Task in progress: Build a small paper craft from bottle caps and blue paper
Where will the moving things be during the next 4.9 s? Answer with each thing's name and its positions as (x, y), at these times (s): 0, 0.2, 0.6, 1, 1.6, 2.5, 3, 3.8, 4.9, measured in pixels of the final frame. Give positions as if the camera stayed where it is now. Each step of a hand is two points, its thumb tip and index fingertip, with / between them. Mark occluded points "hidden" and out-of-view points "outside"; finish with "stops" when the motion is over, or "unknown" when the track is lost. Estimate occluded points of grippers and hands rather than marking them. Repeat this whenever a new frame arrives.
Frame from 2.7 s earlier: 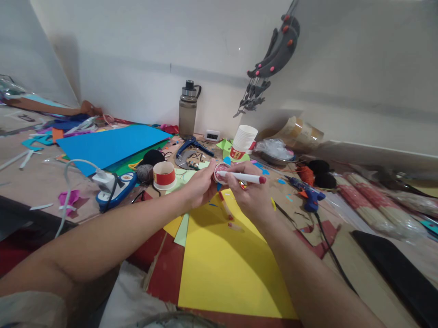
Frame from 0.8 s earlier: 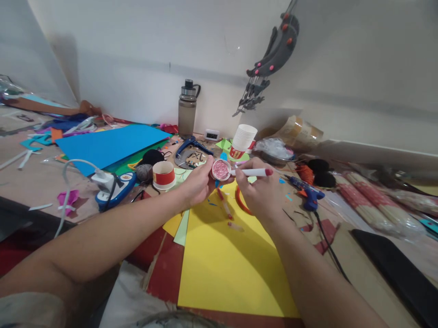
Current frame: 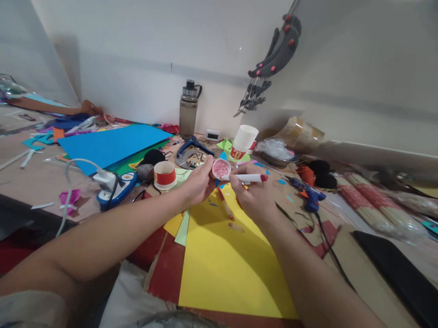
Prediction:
right hand: (232, 174)/(234, 179) (235, 171)/(238, 176) (234, 172)/(237, 178) (234, 168)/(235, 171) (234, 170)/(234, 172) (236, 171)/(239, 179) (238, 167)/(237, 171) (236, 168)/(237, 173) (231, 172)/(232, 178)

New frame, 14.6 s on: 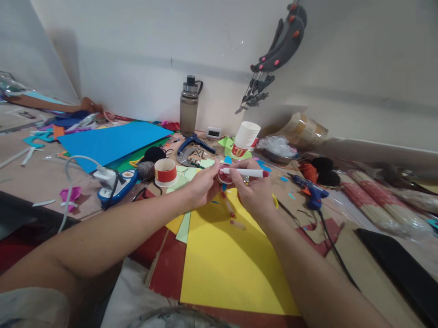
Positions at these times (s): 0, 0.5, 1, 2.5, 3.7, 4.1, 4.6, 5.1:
white marker with red end: (246, 172) (251, 170) (250, 169) (250, 170) (261, 164) (260, 163) (257, 164) (253, 166)
left hand: (222, 159)/(231, 167) (221, 157)/(230, 164) (220, 158)/(231, 164) (221, 158)/(229, 165) (215, 159)/(228, 163) (214, 158)/(229, 162) (216, 158)/(226, 159) (218, 159)/(225, 162)
right hand: (231, 169)/(231, 172) (238, 166)/(239, 170) (235, 166)/(236, 170) (236, 166)/(236, 170) (244, 159)/(245, 156) (245, 158)/(245, 161) (241, 161)/(240, 164) (238, 163)/(238, 166)

